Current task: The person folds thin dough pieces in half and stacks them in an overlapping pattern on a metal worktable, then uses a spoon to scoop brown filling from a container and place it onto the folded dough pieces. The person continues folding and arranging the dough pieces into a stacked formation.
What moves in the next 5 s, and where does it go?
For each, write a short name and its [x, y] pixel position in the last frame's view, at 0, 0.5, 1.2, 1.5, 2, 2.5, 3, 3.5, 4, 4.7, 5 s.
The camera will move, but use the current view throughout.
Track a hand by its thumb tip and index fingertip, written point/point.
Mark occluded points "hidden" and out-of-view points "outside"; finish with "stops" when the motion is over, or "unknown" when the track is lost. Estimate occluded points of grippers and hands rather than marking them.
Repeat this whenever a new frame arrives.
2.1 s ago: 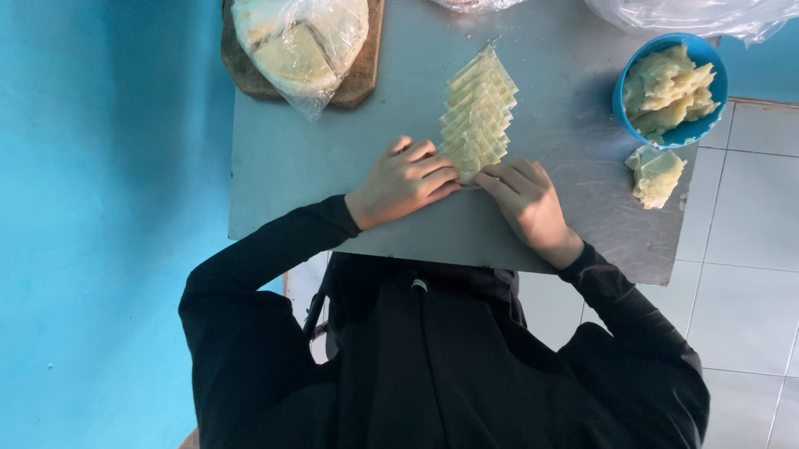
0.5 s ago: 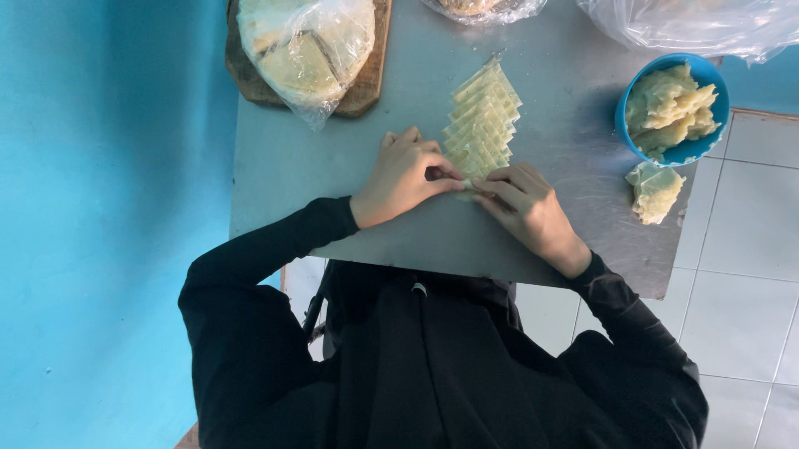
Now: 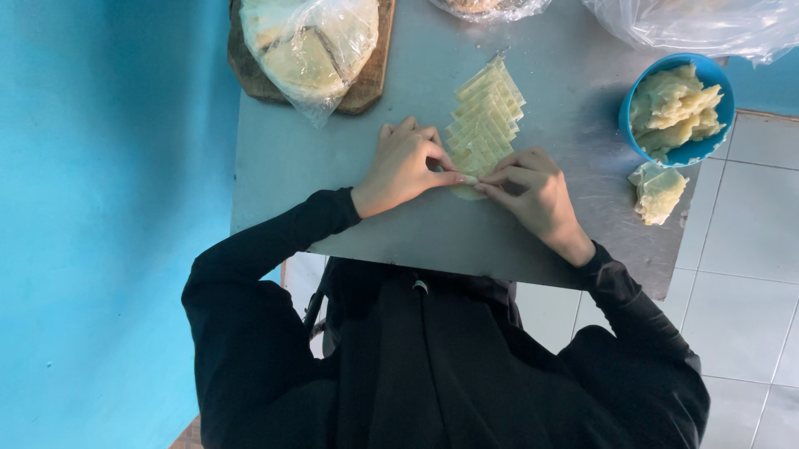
thin dough wrapper: [471, 180] [473, 181] [475, 174] [479, 169] [478, 164] [474, 154] [479, 144] [480, 129] outside hidden hidden
left hand: [462, 186]/[445, 175] [461, 188]/[457, 180] [466, 180]/[461, 170] [470, 176]/[467, 163] [470, 172]/[467, 158] [467, 167]/[470, 140] [445, 182]/[446, 162] [442, 175]/[444, 164] [434, 170]/[454, 174] [450, 175]/[458, 169] [453, 171]/[463, 168]
right hand: [484, 189]/[488, 180] [489, 195]/[482, 181] [487, 183]/[485, 170] [489, 175]/[487, 166] [488, 176]/[489, 165] [493, 168]/[487, 154] [488, 155]/[489, 137] [492, 134]/[496, 123] outside outside outside

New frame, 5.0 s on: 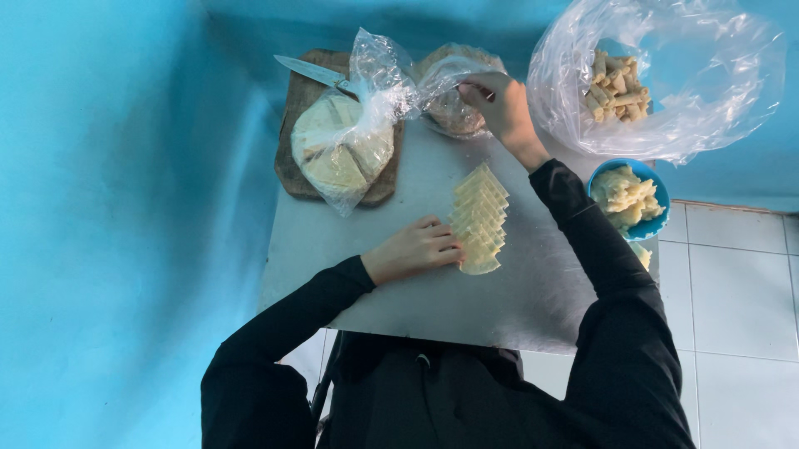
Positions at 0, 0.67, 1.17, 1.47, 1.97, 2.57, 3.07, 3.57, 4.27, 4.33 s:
pale plastic spoon: [464, 82] [484, 96] [516, 116] [506, 221] [494, 250] [493, 252] [506, 234] [494, 98] stops
right hand: [455, 83]/[457, 72] [510, 79]/[495, 81] [561, 115]/[540, 113] [550, 215]/[531, 217] [529, 252]/[517, 249] [530, 257]/[520, 253] [552, 234]/[534, 233] [519, 89]/[508, 90] [531, 87]/[515, 88] [538, 92]/[521, 91]

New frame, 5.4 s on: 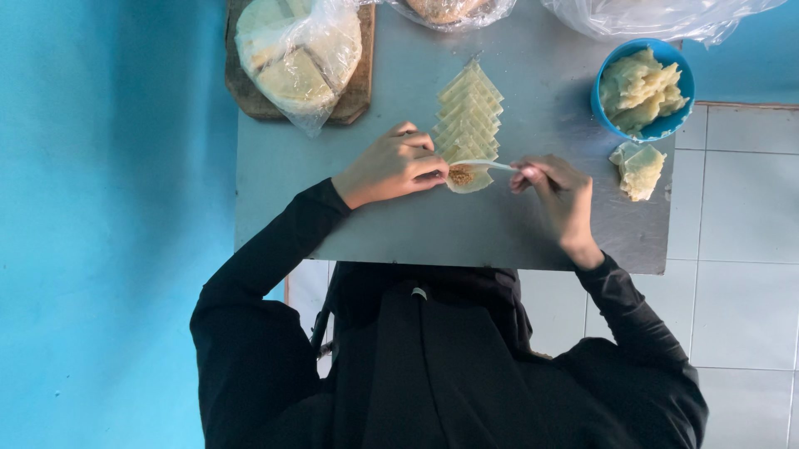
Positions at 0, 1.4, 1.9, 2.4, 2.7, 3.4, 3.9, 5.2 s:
pale plastic spoon: [487, 163] [489, 188] outside hidden hidden hidden hidden hidden
thin dough wrapper: [468, 178] [463, 181] [465, 180] [468, 183] [467, 184] [463, 184] [459, 184] [455, 188]
left hand: [443, 181]/[439, 175] [442, 186]/[440, 177] [438, 180]/[443, 172] [447, 180]/[452, 167] [444, 183]/[449, 171] [435, 194]/[450, 181] [436, 194]/[449, 181] [440, 205]/[441, 187]
right hand: [526, 170]/[517, 165] [508, 233]/[508, 223] [528, 18]/[521, 0] [488, 72]/[497, 42] [497, 191]/[489, 173] [494, 191]/[478, 170] [473, 191]/[472, 178] [482, 205]/[468, 187]

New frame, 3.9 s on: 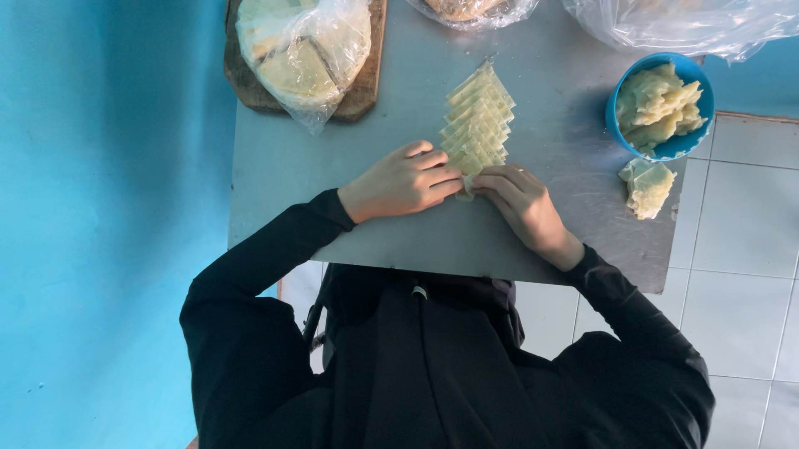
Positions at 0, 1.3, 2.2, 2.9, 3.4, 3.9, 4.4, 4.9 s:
left hand: [443, 193]/[456, 181] [445, 205]/[448, 186] [453, 190]/[447, 181] [448, 186]/[440, 179] [450, 180]/[440, 172] [449, 188]/[442, 175] [451, 176]/[439, 166] [454, 183]/[452, 166]
right hand: [481, 193]/[481, 180] [489, 207]/[476, 188] [474, 189]/[479, 178] [473, 191]/[475, 180] [472, 179]/[476, 168] [470, 192]/[471, 177] [469, 177]/[482, 170] [478, 183]/[472, 168]

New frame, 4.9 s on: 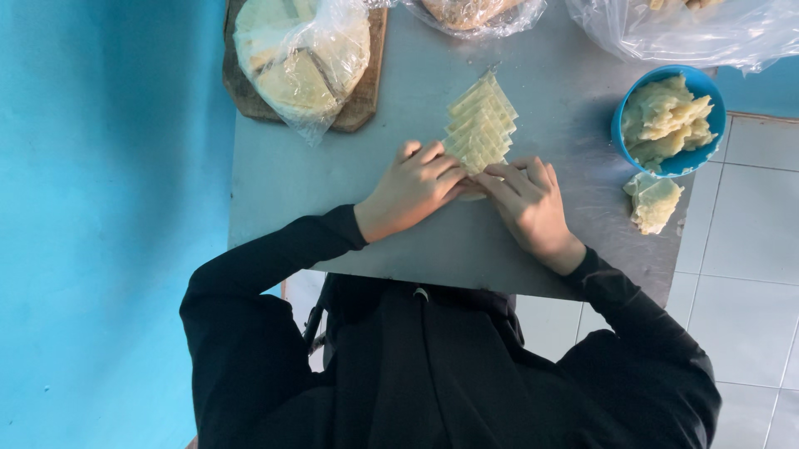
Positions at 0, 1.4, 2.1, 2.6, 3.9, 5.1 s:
thin dough wrapper: [469, 181] [472, 165] [465, 156] [477, 129] hidden hidden
left hand: [462, 190]/[461, 173] [462, 175]/[461, 164] [441, 195]/[439, 176] [421, 179]/[441, 167] [441, 180]/[441, 171] [435, 168]/[453, 158]
right hand: [487, 190]/[481, 175] [480, 176]/[480, 163] [494, 171]/[477, 154] [493, 134]/[495, 118] outside outside

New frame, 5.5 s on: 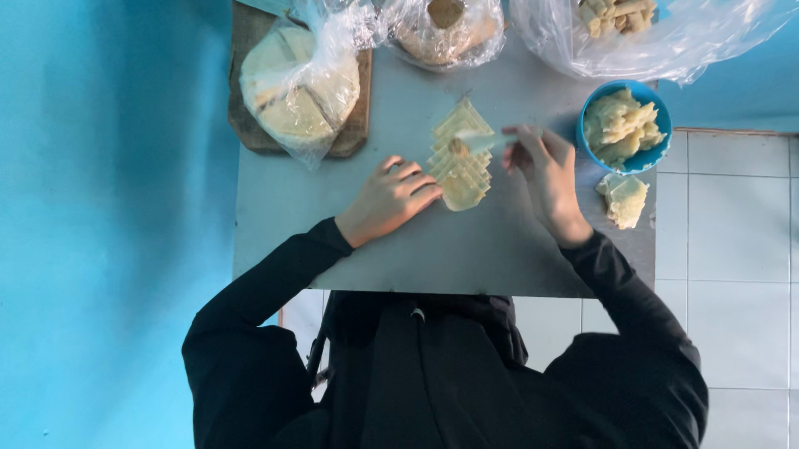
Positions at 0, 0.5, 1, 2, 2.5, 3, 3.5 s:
pale plastic spoon: [484, 141] [481, 182] [477, 183] [481, 25] hidden hidden hidden
right hand: [527, 130]/[507, 132] [511, 187]/[499, 183] [507, 193]/[496, 186] [513, 24]/[497, 22] [487, 99]/[491, 73] [483, 203]/[480, 194] [468, 206]/[465, 194]

